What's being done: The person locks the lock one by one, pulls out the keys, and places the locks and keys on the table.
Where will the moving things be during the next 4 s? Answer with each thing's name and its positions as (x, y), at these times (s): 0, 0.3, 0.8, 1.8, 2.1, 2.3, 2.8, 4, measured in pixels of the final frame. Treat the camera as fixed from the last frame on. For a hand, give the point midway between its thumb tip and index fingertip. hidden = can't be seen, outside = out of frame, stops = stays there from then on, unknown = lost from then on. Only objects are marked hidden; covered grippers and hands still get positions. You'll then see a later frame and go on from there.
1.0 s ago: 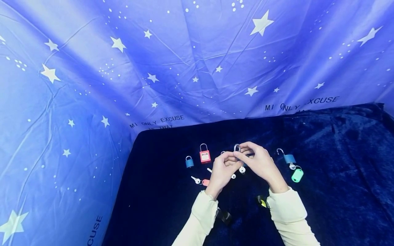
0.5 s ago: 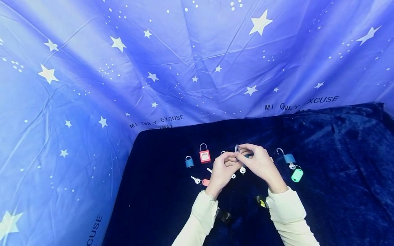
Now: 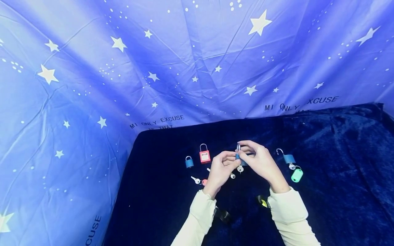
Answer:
large blue padlock: (241, 159) (241, 158) (238, 157) (236, 151) (236, 150) (235, 150) (235, 149) (232, 149)
left hand: (245, 158) (244, 158) (242, 156) (228, 149) stops

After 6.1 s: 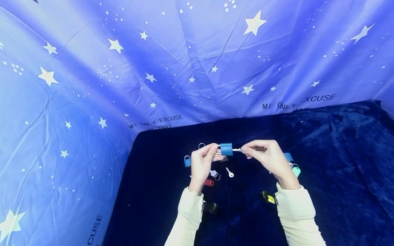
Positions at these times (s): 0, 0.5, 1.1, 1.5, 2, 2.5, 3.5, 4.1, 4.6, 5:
large blue padlock: (226, 149) (228, 146) (233, 149) (237, 150) (242, 154) (243, 155) (240, 151) stops
silver key on ring: (239, 150) (246, 151) (250, 158) (248, 165) (248, 169) stops
left hand: (223, 147) (224, 143) (235, 142) (239, 143) (246, 147) (248, 146) (249, 142) (255, 146) (259, 150) (262, 153)
right hand: (250, 149) (256, 150) (258, 161) (258, 168) (257, 173) (259, 173) (263, 150) (274, 149) (276, 149) (277, 151)

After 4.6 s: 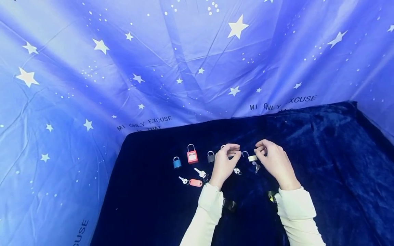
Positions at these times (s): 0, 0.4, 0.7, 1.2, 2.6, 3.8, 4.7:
small silver keys on ring: (256, 166) (256, 166) (255, 166) (256, 166) (251, 163) stops
left hand: (245, 149) (248, 152) (251, 156) (253, 157) (252, 156) (246, 148) (245, 149)
right hand: (261, 148) (262, 150) (261, 152) (260, 154) (256, 157) (255, 153) (254, 154)

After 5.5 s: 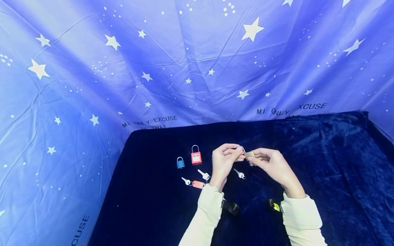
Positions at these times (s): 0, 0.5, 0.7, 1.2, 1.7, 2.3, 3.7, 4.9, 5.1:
small silver keys on ring: (251, 163) (257, 163) (258, 163) (259, 165) (259, 165) (259, 164) hidden (257, 162) hidden
right hand: (254, 157) (259, 151) (259, 151) (259, 153) (259, 154) (258, 153) (261, 149) (259, 151) (258, 151)

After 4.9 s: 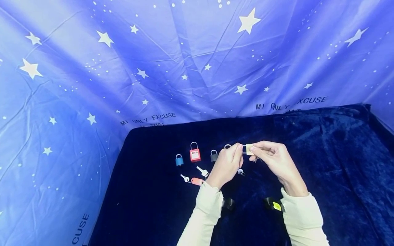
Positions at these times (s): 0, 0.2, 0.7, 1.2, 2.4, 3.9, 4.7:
small brass padlock: (249, 149) (249, 149) (244, 150) (241, 150) (239, 153) (234, 150) (240, 140)
small silver keys on ring: (255, 159) hidden hidden hidden hidden (240, 152) (244, 145)
left hand: (247, 153) (246, 152) (243, 152) (240, 152) (240, 151) (234, 148) (249, 144)
right hand: (257, 148) (256, 148) (251, 149) (248, 150) (245, 152) (247, 153) (250, 146)

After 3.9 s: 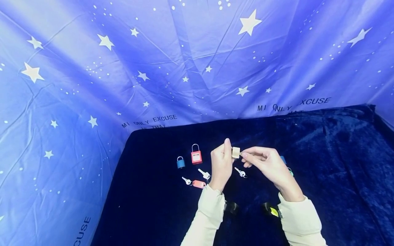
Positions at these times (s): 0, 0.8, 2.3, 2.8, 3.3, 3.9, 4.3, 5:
small brass padlock: (236, 152) (241, 142) (236, 141) (235, 141) (233, 140) (227, 138) (226, 137) (238, 144)
small silver keys on ring: (241, 154) (246, 147) (239, 147) (237, 147) (235, 147) (234, 149) (236, 148) (248, 150)
left hand: (236, 150) (251, 146) (244, 144) (241, 143) (238, 141) (234, 139) (232, 138) (246, 145)
right hand: (249, 155) (252, 148) (247, 150) unknown

